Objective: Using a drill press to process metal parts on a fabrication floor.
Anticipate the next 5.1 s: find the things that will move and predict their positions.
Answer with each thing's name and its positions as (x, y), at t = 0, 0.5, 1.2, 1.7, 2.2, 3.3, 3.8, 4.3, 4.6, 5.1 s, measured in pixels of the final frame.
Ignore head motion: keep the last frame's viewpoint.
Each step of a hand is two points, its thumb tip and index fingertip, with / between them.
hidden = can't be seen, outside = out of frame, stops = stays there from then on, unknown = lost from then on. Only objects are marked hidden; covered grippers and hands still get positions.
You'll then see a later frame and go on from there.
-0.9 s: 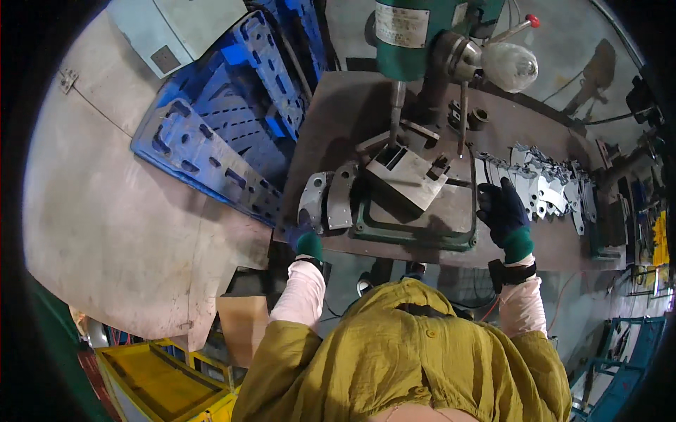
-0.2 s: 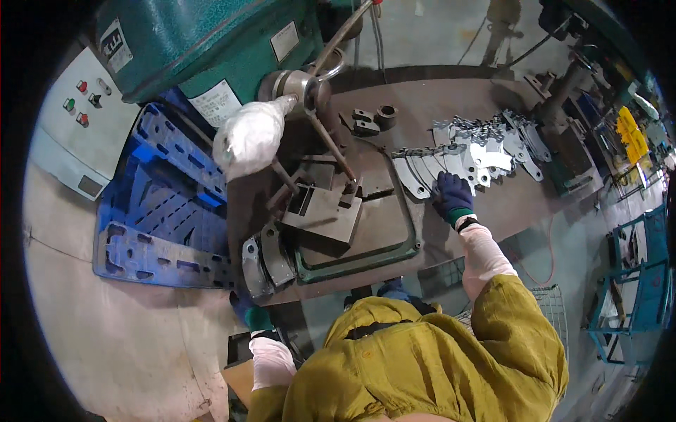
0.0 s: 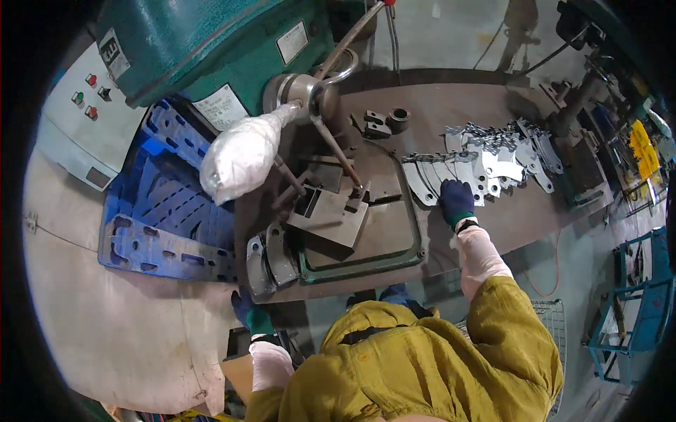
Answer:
curved metal plate with holes: (449, 174) (444, 190) (345, 251) (306, 217) (310, 214) (308, 215) (309, 215) (308, 218) (313, 212) (310, 212)
three-spoke drill press feed handle: (304, 103) (304, 103) (304, 103) (290, 98) (304, 95) (352, 76) (361, 76) (372, 77) (371, 67) (297, 100)
left hand: (246, 291)/(236, 288) (249, 273)/(241, 268) (329, 270)/(336, 257) (305, 234)/(307, 232) (306, 222)/(311, 222) (308, 226)/(308, 232) (306, 228)/(305, 223) (307, 231)/(298, 224) (307, 223)/(311, 224) (308, 225)/(309, 223)
right hand: (444, 193)/(447, 186) (450, 187)/(452, 173) (370, 223)/(358, 217) (295, 73)/(222, 132) (282, 83)/(224, 127) (341, 157)/(348, 147) (354, 145)/(351, 134) (366, 90)/(369, 73) (368, 125)/(365, 112) (299, 133)/(263, 152)

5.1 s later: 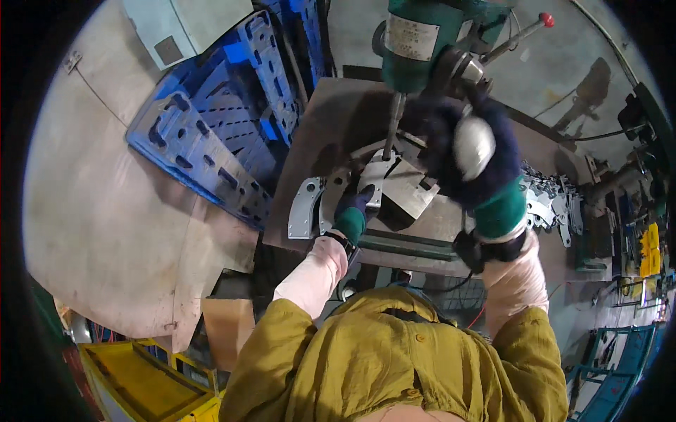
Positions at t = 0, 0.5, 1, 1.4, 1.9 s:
curved metal plate with holes: (375, 176) (372, 183) (332, 207) (335, 198) (336, 199)
three-spoke drill press feed handle: (472, 74) (491, 67) (479, 74) stops
left hand: (371, 187)/(368, 186) (372, 212)/(371, 206) (330, 235)/(336, 241) (340, 219)/(341, 225) (335, 218)/(339, 221)
right hand: (483, 97)/(436, 93) (506, 48)/(442, 48) (416, 223)/(401, 217) (395, 247)/(384, 246) (374, 238)/(367, 218)

